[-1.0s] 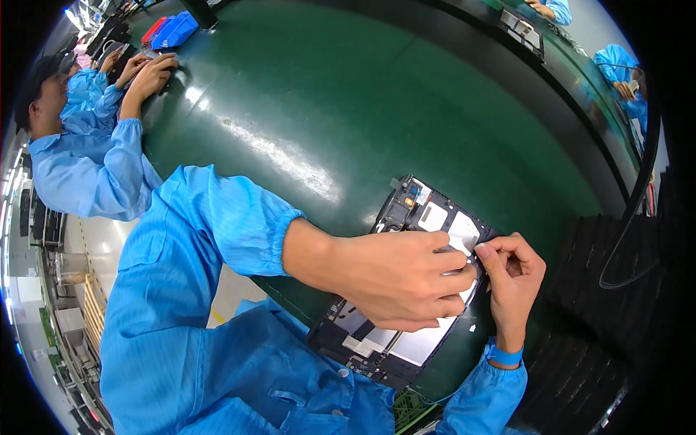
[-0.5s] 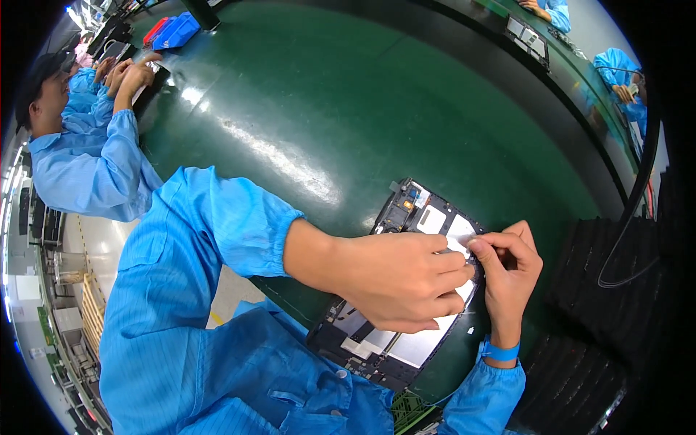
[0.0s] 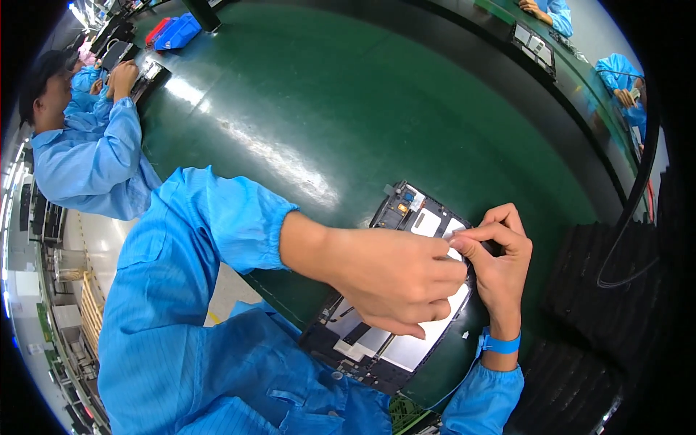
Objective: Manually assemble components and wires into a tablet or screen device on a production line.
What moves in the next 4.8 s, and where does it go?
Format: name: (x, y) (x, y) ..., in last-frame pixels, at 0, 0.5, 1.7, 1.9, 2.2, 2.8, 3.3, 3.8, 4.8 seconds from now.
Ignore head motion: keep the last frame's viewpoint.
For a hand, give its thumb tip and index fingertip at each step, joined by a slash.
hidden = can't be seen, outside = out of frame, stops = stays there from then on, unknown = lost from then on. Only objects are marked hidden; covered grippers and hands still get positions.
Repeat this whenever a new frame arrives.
opened tablet assembly with black frame: (394, 289) (396, 291) (398, 291) (393, 287) (386, 285) (386, 280) (381, 283) (380, 284) (387, 283)
left hand: (414, 325)/(420, 294) (415, 322)/(423, 288) (396, 227)/(384, 221) (351, 256)/(344, 245) (316, 323)/(309, 284) (312, 333)/(311, 291) (309, 335)/(307, 292) (327, 313)/(319, 270) (342, 304)/(333, 270)
right hand: (452, 244)/(458, 231) (463, 248)/(466, 216) (474, 280)/(489, 209) (478, 280)/(497, 203) (434, 287)/(446, 255) (382, 297)/(382, 294) (389, 261)/(387, 253) (387, 251)/(390, 249) (397, 245)/(401, 236)

